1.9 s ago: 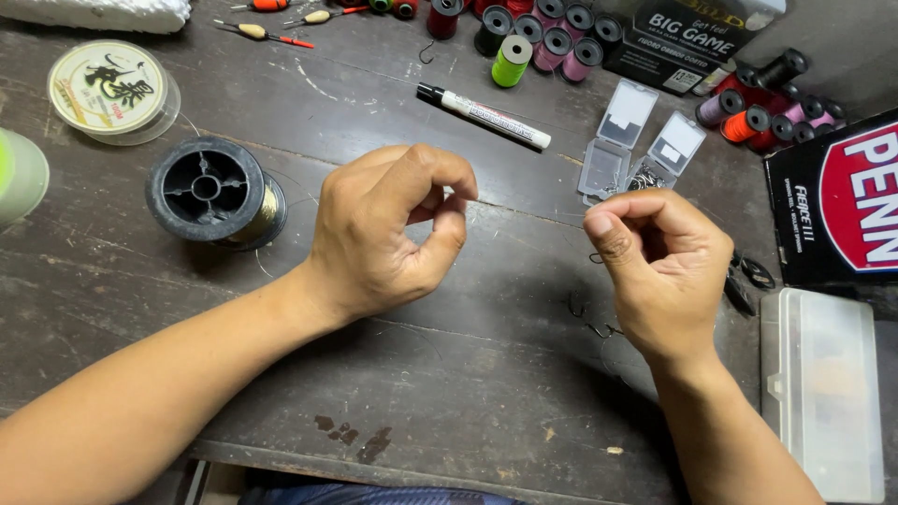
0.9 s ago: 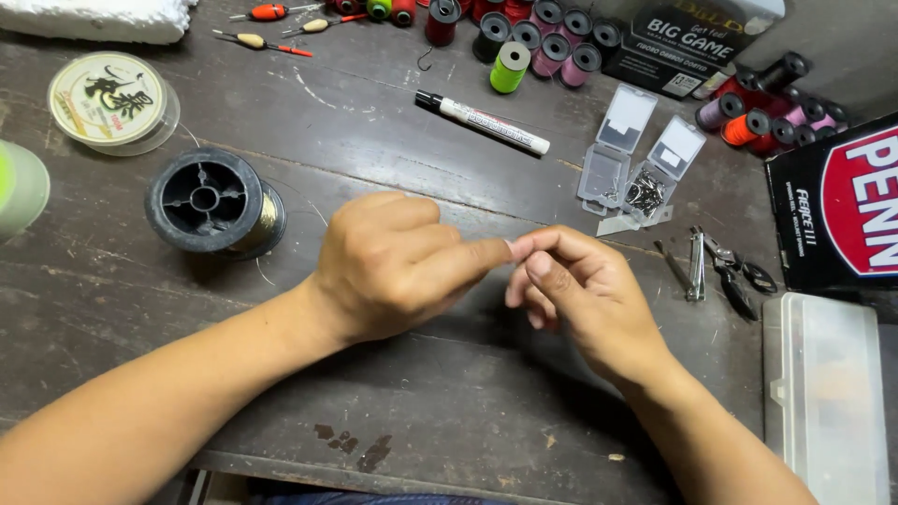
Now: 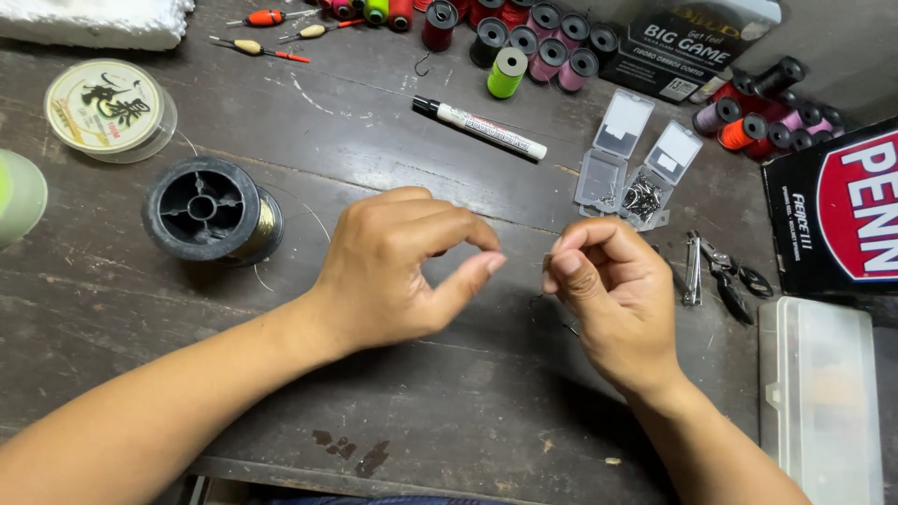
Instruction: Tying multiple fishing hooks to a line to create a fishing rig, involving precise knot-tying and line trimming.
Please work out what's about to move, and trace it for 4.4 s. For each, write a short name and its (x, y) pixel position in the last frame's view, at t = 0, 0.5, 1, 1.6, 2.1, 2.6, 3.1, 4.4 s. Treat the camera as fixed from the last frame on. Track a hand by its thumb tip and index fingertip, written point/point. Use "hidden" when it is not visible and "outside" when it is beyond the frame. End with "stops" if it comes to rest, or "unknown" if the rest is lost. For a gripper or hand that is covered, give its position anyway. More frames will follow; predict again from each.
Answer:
thin clear fishing line: (528, 255) (545, 222) (551, 219) (557, 214) (510, 236) (473, 244) (475, 263) (529, 248)
small dark fishing hook: (542, 296) (569, 282) (596, 270) (618, 266) hidden hidden hidden (518, 321)
left hand: (498, 252)/(485, 255) (489, 227)/(490, 215) (486, 222)/(481, 218) (481, 218)/(479, 220) (460, 190)/(456, 200) (446, 182)/(435, 188) (472, 215)/(452, 200) (503, 272)/(515, 249)
right hand: (560, 254)/(561, 257) (626, 211)/(616, 222) (646, 206)/(641, 219) (670, 202)/(674, 211) (538, 243)/(598, 216) (492, 273)/(485, 274) (473, 304)/(476, 312) (555, 249)/(541, 252)

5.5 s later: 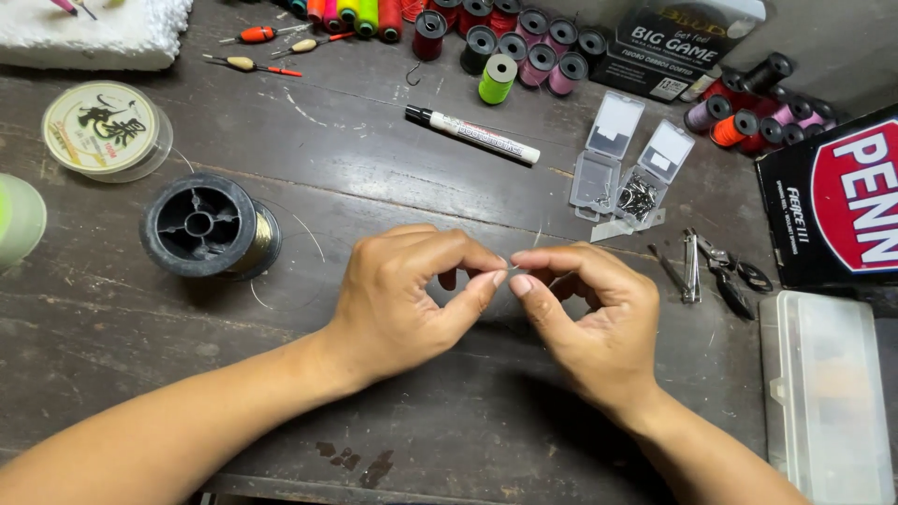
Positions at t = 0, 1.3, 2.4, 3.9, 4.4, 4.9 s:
thin clear fishing line: (511, 267) (517, 282) (540, 259) (499, 240) (510, 259) (493, 237)
left hand: (496, 272)/(493, 275) (495, 285)/(494, 287) (495, 317)/(498, 323) (454, 203)/(468, 225) (483, 247)/(489, 266) (380, 156)/(411, 177)
right hand: (518, 278)/(518, 265) (564, 280)/(563, 271) (598, 235)/(620, 222) (558, 254)/(550, 255) (517, 276)/(540, 257) (657, 300)/(625, 305)

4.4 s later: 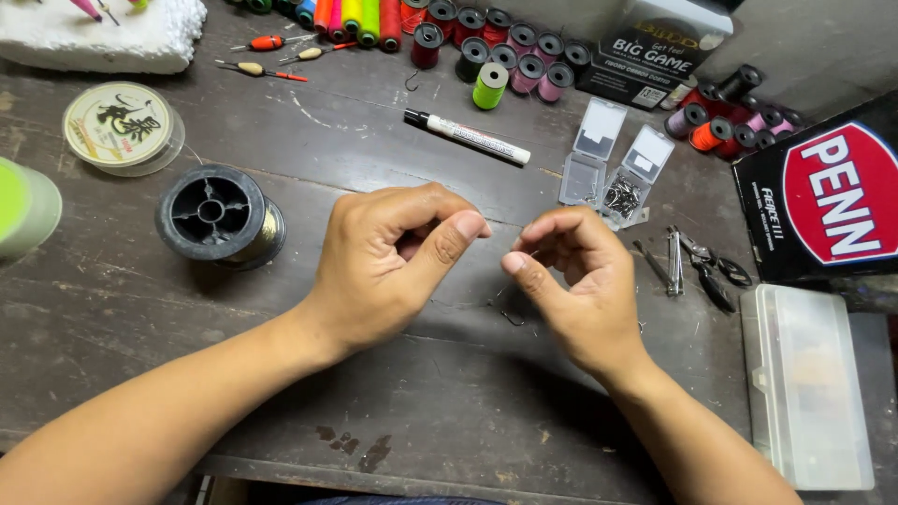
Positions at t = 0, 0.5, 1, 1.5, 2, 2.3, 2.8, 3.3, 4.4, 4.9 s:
thin clear fishing line: (502, 238) (486, 207) (508, 221) (493, 287) (487, 238) (484, 217) (482, 199) (511, 218) (501, 254) (485, 249)
small dark fishing hook: (509, 316) (509, 316) hidden hidden hidden hidden hidden (514, 271) (514, 263) hidden
left hand: (478, 220)/(483, 242) (387, 130)/(413, 154) (363, 161)/(340, 194) (492, 321)/(523, 243) (458, 220)/(459, 233) (450, 193)/(456, 211) (411, 168)/(419, 185) (439, 223)/(439, 231) (484, 260)/(485, 258) (478, 241)/(480, 252)
right hand: (510, 258)/(530, 240) (633, 262)/(607, 274) (701, 258)/(685, 266) (486, 292)/(491, 300) (534, 257)/(507, 261) (598, 215)/(513, 223) (623, 188)/(542, 209) (579, 202)/(604, 172) (515, 237)/(517, 232) (483, 250)/(492, 256)

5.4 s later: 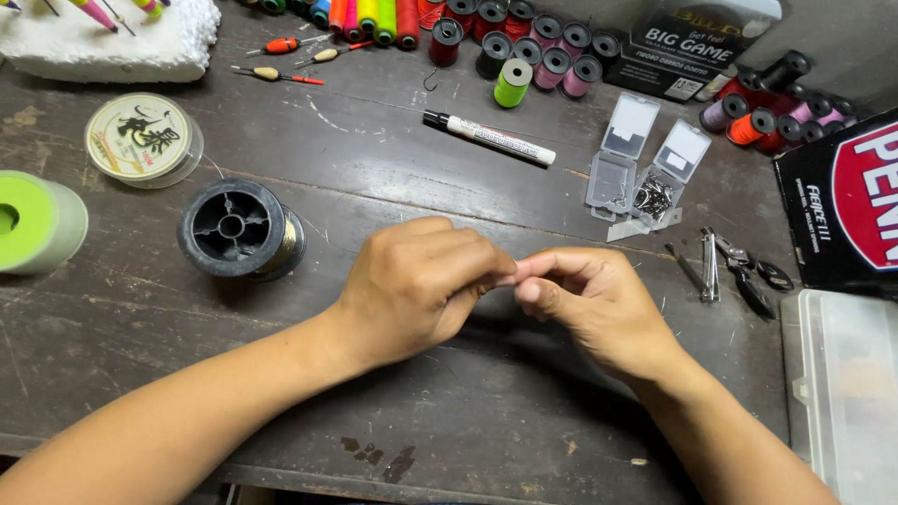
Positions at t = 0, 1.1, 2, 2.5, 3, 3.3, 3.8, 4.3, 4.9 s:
left hand: (507, 267)/(501, 277) (499, 257)/(500, 257) (501, 266)/(503, 266) (511, 265)/(512, 266) (509, 270)/(508, 271) (503, 266)/(507, 263) (501, 262)/(503, 270) (506, 269)/(505, 270) (503, 262)/(516, 266)
right hand: (518, 289)/(506, 282) (519, 279)/(518, 283) (521, 274)/(519, 269) (537, 271)/(529, 278) (523, 271)/(526, 266) (525, 278)/(521, 276) (531, 276)/(528, 275) (525, 272)/(526, 269) (536, 272)/(533, 285)

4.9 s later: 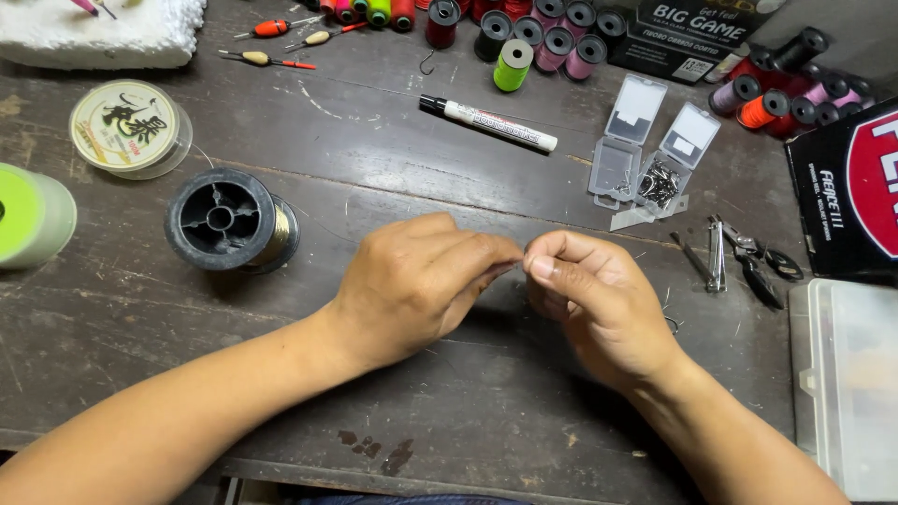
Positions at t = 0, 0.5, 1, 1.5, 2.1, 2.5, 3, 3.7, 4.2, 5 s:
thin clear fishing line: (523, 260) (511, 260) (511, 260) (520, 258) (509, 260) (514, 261) (509, 264) (516, 266) (586, 232) (563, 284)
small dark fishing hook: hidden hidden hidden hidden hidden hidden hidden (483, 313) (547, 308) (547, 308)
left hand: (500, 255)/(514, 260) (498, 259)/(496, 260) (496, 254)/(500, 257) (496, 257)/(510, 257) (497, 261)/(495, 264) (496, 260)/(495, 260) (499, 257)/(502, 260) (507, 268)/(503, 269) (504, 261)/(494, 268) (494, 269)/(501, 286)
right hand: (535, 266)/(532, 278) (518, 264)/(524, 250) (521, 267)/(519, 271) (529, 270)/(532, 288) (513, 270)/(521, 251) (524, 262)/(530, 262) (501, 297)/(482, 266) (528, 259)/(532, 253) (691, 169)/(695, 175) (675, 269)/(670, 267)

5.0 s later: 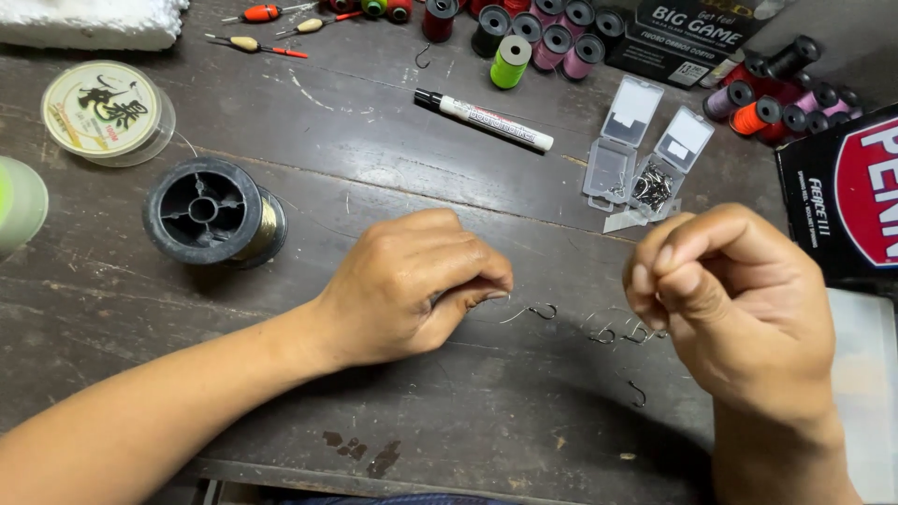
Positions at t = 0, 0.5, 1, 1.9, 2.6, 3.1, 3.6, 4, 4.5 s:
thin clear fishing line: (561, 288) (520, 295) (517, 303) (503, 293) (554, 290) (514, 296) (520, 291) (535, 260) (512, 274)
left hand: (491, 271)/(497, 288) (506, 283)/(501, 290) (510, 288)/(502, 298) (493, 291)/(496, 291) (501, 284)/(499, 284) (500, 296)/(496, 297) (501, 304)/(501, 307) (499, 282)/(498, 288) (493, 274)/(490, 278)
right hand: (675, 276)/(670, 273) (544, 313)/(571, 289) (530, 310)/(567, 296) (519, 287)/(498, 298) (638, 279)/(636, 266) (532, 274)/(530, 275) (531, 271)/(537, 262) (582, 229)/(616, 225) (552, 270)/(547, 272)

